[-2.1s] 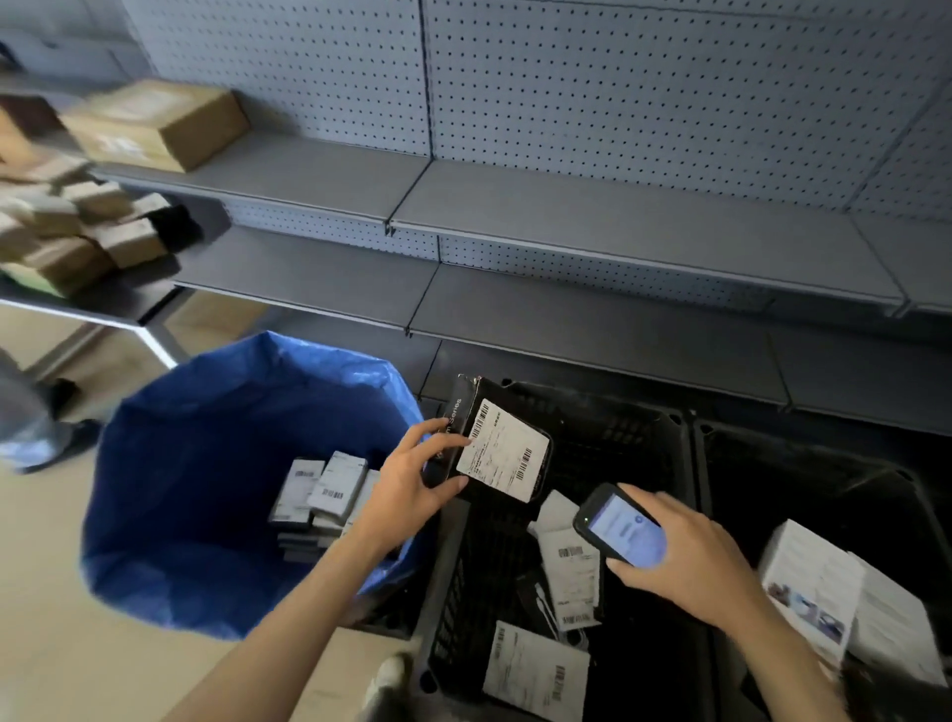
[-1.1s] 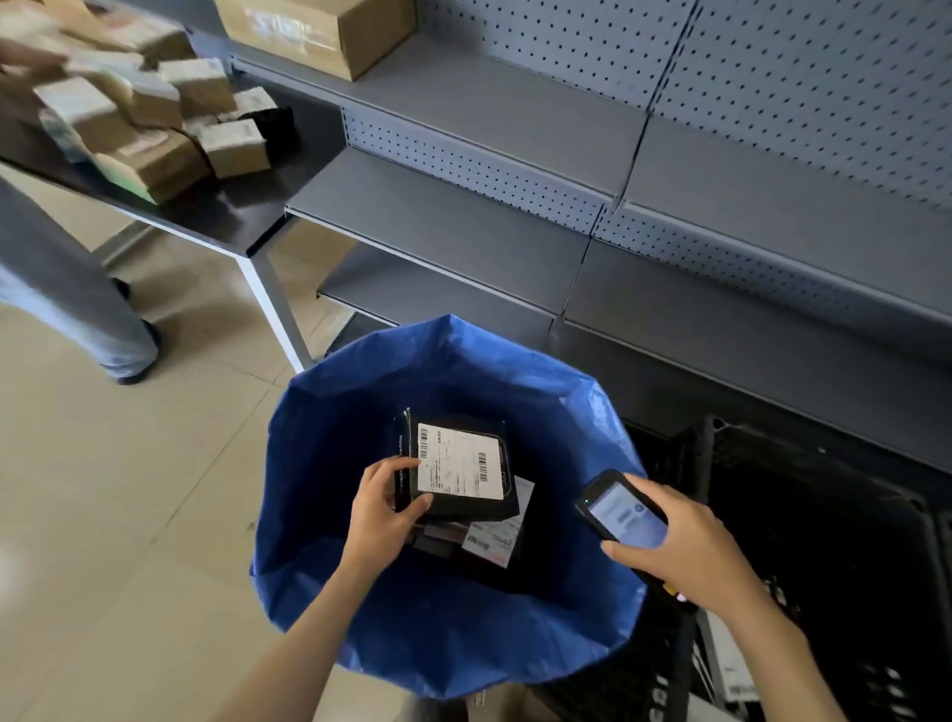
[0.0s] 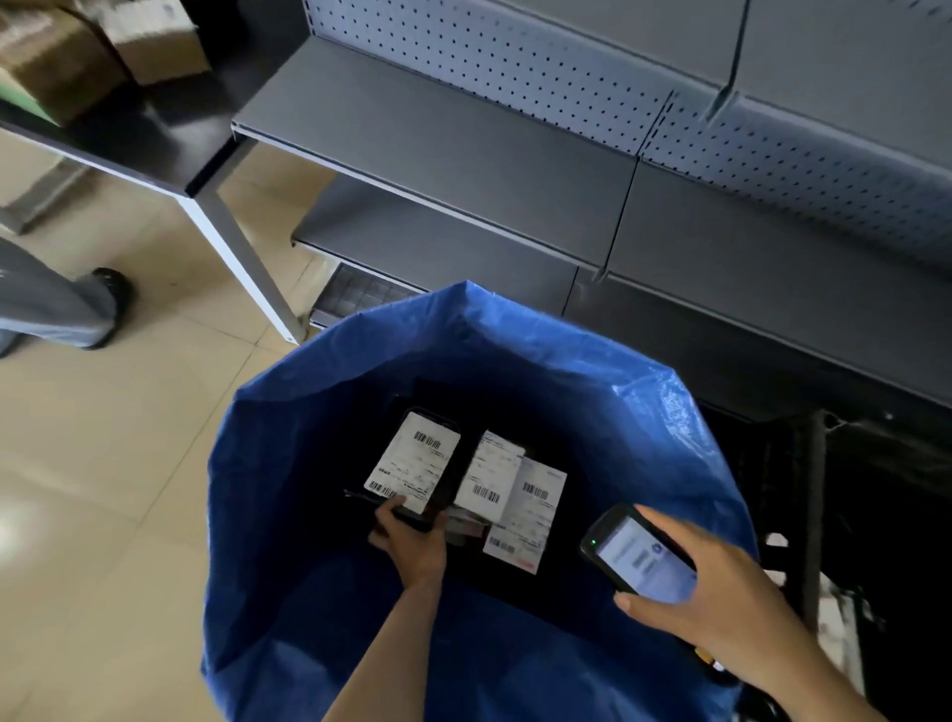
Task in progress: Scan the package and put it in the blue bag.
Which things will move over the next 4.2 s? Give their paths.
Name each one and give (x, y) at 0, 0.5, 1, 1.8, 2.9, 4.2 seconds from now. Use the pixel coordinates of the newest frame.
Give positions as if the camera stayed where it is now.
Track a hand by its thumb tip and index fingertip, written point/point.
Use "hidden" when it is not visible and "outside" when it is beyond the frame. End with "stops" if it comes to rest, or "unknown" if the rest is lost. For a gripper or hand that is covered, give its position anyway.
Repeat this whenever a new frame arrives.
black handheld barcode scanner: (641, 560) (624, 593) (790, 692) outside outside outside
slim black and green labeled box: (819, 669) (819, 669) (819, 669) (819, 669) (865, 642) (850, 673)
left hand: (448, 523)/(411, 500) (434, 554)/(426, 510) (542, 558)/(560, 504) outside/(948, 678) (881, 713)/(873, 684) (804, 712)/(833, 674)
right hand: (620, 615)/(630, 514) (603, 651)/(619, 535) outside/(796, 607) outside outside outside

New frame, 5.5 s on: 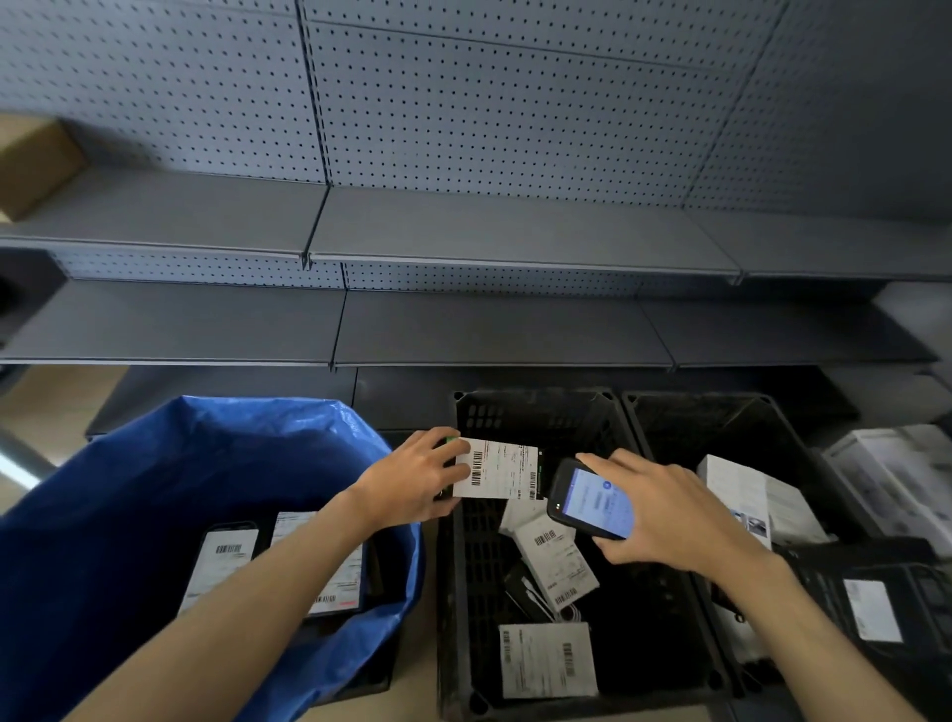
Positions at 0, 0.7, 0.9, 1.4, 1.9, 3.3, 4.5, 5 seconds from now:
black handheld barcode scanner: (592, 502) (503, 477) (445, 487) (384, 498) (391, 497) (550, 522) (673, 532) (669, 529)
slim black and green labeled box: (491, 469) (345, 467) (280, 495) (306, 529) (332, 540) (338, 558) stops
white box with shipping label: (556, 560) (556, 560) (556, 560) (556, 560) (556, 560) (556, 560) (561, 572) (572, 517)
left hand: (458, 497)/(466, 473) (330, 525)/(308, 500) (274, 550)/(249, 535) (309, 569)/(286, 564) (344, 573)/(328, 556) (438, 493)/(439, 488) (524, 546)/(567, 526) (552, 549)/(556, 493)
right hand: (598, 546)/(582, 451) (505, 518)/(486, 437) (447, 528)/(431, 448) (376, 535)/(380, 464) (381, 538)/(383, 470) (536, 556)/(556, 485) (667, 559)/(672, 497) (669, 559)/(664, 492)

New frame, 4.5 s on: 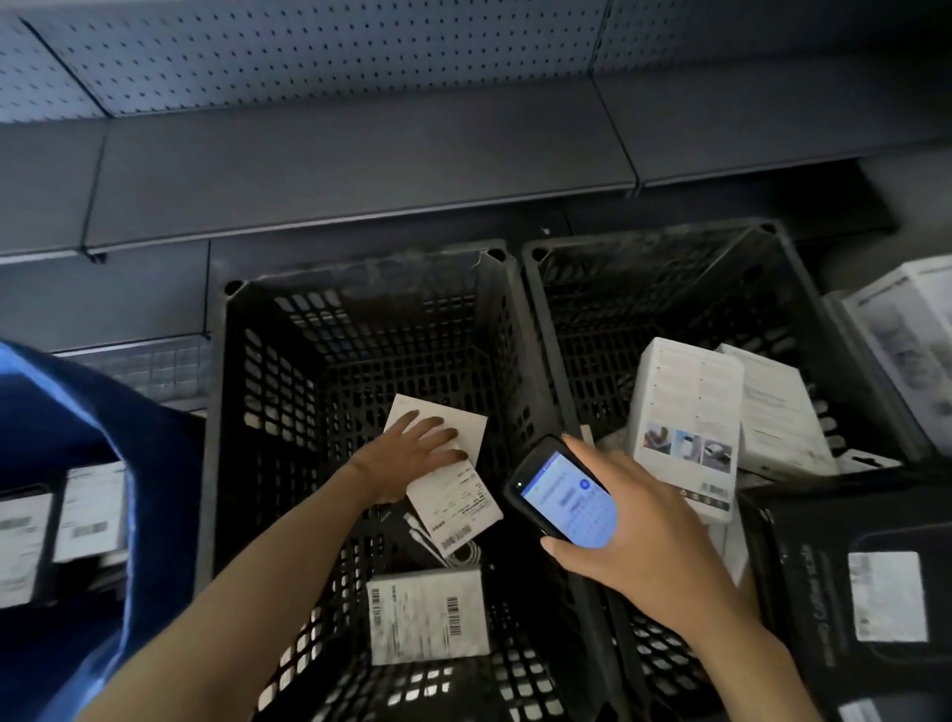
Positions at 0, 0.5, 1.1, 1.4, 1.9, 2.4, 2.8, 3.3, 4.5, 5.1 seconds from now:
black handheld barcode scanner: (562, 496) (548, 502) (536, 505) (503, 504) (514, 479) (260, 453) outside outside outside (414, 521)
white box with shipping label: (452, 505) (424, 463) (336, 471) (328, 472) (326, 470) (88, 433) outside outside (4, 548) (4, 548)
left hand: (404, 475)/(462, 445) (388, 519)/(398, 431) (300, 549)/(305, 474) (294, 553)/(302, 479) (286, 552)/(290, 483) (38, 547)/outside outside outside outside (216, 530)/(227, 495)
right hand: (545, 546)/(570, 432) (539, 559)/(550, 433) (545, 565)/(504, 425) (522, 576)/(461, 427) (527, 544)/(471, 401) (264, 531)/(228, 369) outside outside outside (387, 595)/(430, 447)

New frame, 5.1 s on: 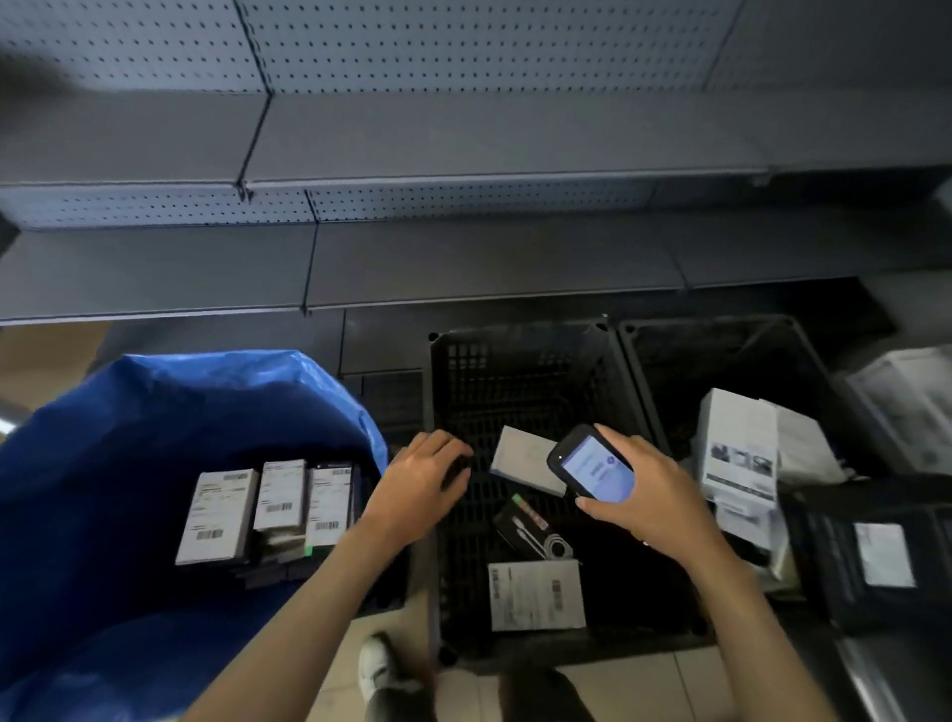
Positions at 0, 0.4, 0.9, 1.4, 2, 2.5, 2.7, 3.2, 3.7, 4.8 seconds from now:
black handheld barcode scanner: (592, 466) (637, 474) (641, 500) (651, 506) (652, 495) (659, 487) (665, 483) (645, 457) (550, 432) (319, 480)
flat white box with shipping label: (535, 595) (535, 595) (535, 595) (549, 593) (570, 543) (572, 540) (560, 521) (523, 443) (426, 415) (220, 461)
left hand: (466, 469)/(467, 452) (522, 531)/(524, 512) (511, 587)/(515, 558) (506, 563)/(521, 572) (523, 531)/(536, 538) (546, 576)/(557, 532) (537, 575)/(545, 531) (494, 494)/(511, 450) (388, 469)/(409, 425) (210, 519)/(193, 476)
right hand: (580, 506)/(599, 427) (630, 509)/(634, 434) (634, 532)/(638, 461) (644, 539)/(648, 467) (644, 527)/(647, 457) (649, 521)/(656, 453) (655, 517)/(659, 447) (650, 493)/(628, 416) (572, 467)/(534, 386) (306, 524)/(315, 432)

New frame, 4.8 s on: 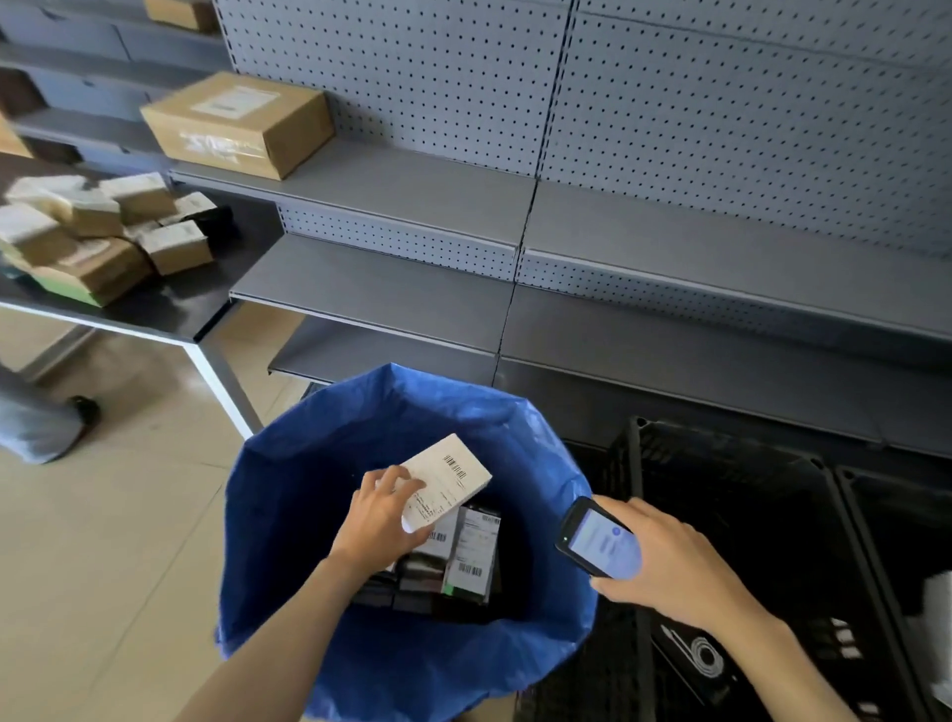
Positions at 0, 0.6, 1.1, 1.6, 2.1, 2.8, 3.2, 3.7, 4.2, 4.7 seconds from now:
black handheld barcode scanner: (601, 542) (560, 547) (547, 555) (595, 563) (758, 619) (888, 663) (891, 650) (888, 653) (890, 644) (818, 561)
flat white box with shipping label: (442, 481) (390, 507) (379, 520) stops
slim black box with cable picture: (693, 658) (693, 658) (693, 658) (693, 658) (693, 658) (693, 658) (700, 647) (718, 646) (766, 597) (722, 545)
left hand: (430, 534)/(420, 487) (405, 548)/(382, 531) (391, 561)/(380, 535) (452, 533)/(453, 510) (616, 567)/(619, 540) (700, 649)/(710, 612) (664, 644)/(696, 622) (700, 678)/(703, 617) (758, 640)/(749, 571) (725, 586)/(703, 532)
right hand: (594, 584)/(591, 492) (547, 584)/(556, 509) (532, 590)/(544, 516) (577, 607)/(591, 531) (731, 651)/(757, 582) (875, 692)/(875, 616) (878, 680)/(878, 603) (875, 683)/(880, 608) (875, 663)/(875, 595) (808, 568)/(807, 510)

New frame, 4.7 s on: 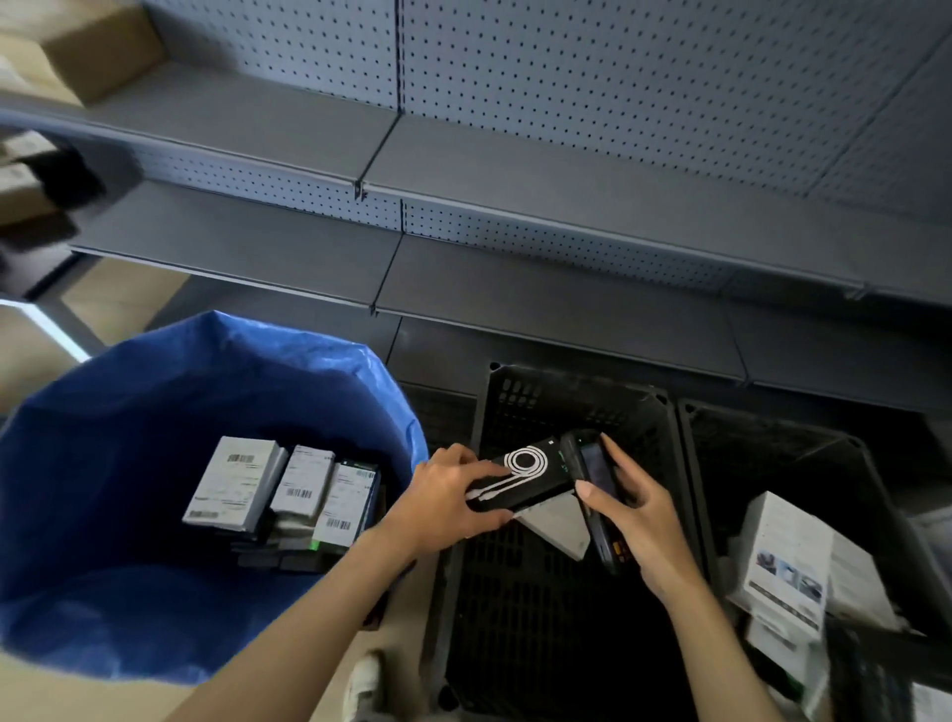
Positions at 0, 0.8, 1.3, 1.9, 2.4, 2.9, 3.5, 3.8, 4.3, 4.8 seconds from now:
black handheld barcode scanner: (593, 484) (521, 475) (525, 492) (521, 481) (526, 439) (495, 438) (475, 444) (437, 422) (384, 451) (414, 463)
slim black box with cable picture: (519, 476) (469, 470) (481, 481) (481, 475) (464, 410) (444, 408) (429, 405) (377, 397) (303, 447) (354, 489)
left hand: (510, 514)/(509, 465) (393, 463)/(410, 435) (403, 461)/(417, 450) (395, 443)/(433, 428) (387, 419)/(406, 381) (375, 418)/(395, 374) (348, 431)/(359, 385) (292, 449)/(285, 404) (258, 501)/(226, 479) (337, 526)/(306, 499)
right hand: (576, 490)/(597, 437) (502, 457)/(534, 427) (507, 468)/(540, 458) (508, 463)/(529, 455) (496, 461)/(533, 409) (493, 482)/(488, 391) (475, 487)/(469, 389) (422, 464)/(438, 367) (371, 490)/(387, 404) (393, 501)/(422, 423)

